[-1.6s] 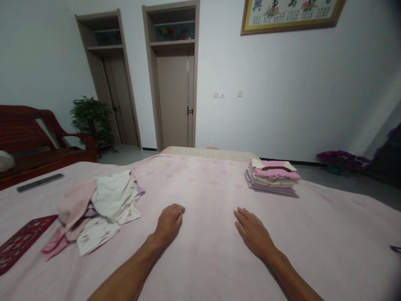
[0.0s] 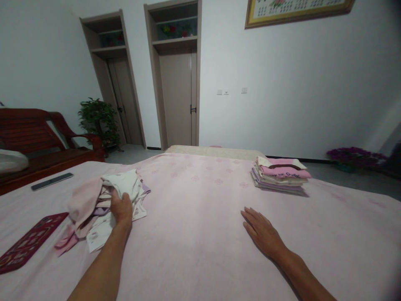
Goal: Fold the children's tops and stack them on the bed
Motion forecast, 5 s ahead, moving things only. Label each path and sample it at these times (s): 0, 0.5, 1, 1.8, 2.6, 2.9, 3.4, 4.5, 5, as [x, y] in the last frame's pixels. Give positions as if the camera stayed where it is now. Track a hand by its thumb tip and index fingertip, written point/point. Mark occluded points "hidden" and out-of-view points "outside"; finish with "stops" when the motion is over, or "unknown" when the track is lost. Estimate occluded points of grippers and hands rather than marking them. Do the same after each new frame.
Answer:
white top with pink sleeves: [140, 193] [167, 197] [177, 212] [179, 212] [180, 210] [180, 210] [181, 210] [218, 208] [231, 201]
pale pink striped top: [105, 196] [137, 191] [147, 191] [149, 195] [147, 193] [140, 196] stops
lavender top: [145, 189] [100, 196] stops
right hand: [245, 224]/[242, 214] [246, 224]/[242, 213] [246, 224]/[242, 214] [246, 224]/[242, 214] [247, 224]/[242, 214] [247, 224]/[242, 214] [247, 224]/[242, 215] [247, 195]/[242, 197] unknown

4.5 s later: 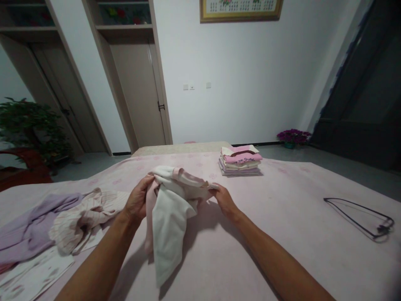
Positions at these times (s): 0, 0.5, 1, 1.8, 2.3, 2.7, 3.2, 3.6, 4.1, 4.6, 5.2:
white top with pink sleeves: [172, 209] [190, 198] [189, 208] [190, 214] [191, 211] [191, 210] [191, 211] [191, 212] [191, 213] [194, 214] [194, 215]
left hand: [159, 176]/[161, 176] [158, 161]/[156, 161] [161, 212]/[160, 206] [169, 222]/[173, 220] [188, 226]/[195, 218] [186, 232]/[196, 228] [189, 231]/[196, 229] [192, 247]/[201, 244] [198, 230]/[202, 236] [209, 187]/[211, 180] [217, 194]/[219, 186]

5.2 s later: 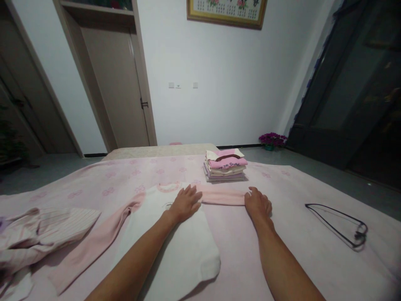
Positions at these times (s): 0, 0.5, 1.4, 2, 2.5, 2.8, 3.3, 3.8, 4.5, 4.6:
white top with pink sleeves: [170, 234] [169, 234] [169, 237] [163, 243] [163, 243] [163, 245] [167, 238] stops
left hand: [199, 205]/[202, 195] [201, 213]/[207, 207] [194, 227]/[200, 209] outside outside [137, 272]/[144, 270] [154, 280]/[163, 247] unknown
right hand: [250, 194]/[251, 189] [251, 194]/[249, 187] [233, 195]/[237, 188] [215, 212]/[214, 204] [215, 258]/[207, 242] [210, 219]/[205, 216] [202, 219]/[201, 224] [207, 215]/[204, 217] [205, 218]/[203, 220] [205, 217]/[203, 220]

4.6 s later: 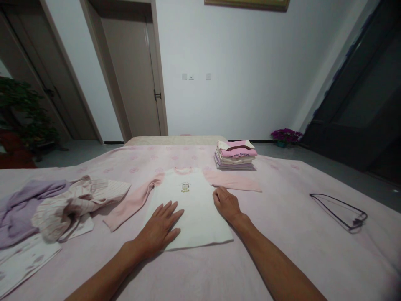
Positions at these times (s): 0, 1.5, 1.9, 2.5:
pale pink striped top: [73, 204] [61, 188] [51, 204] [32, 212]
left hand: [178, 230]/[183, 212] [55, 179]/[59, 168] [81, 189]/[77, 185] unknown

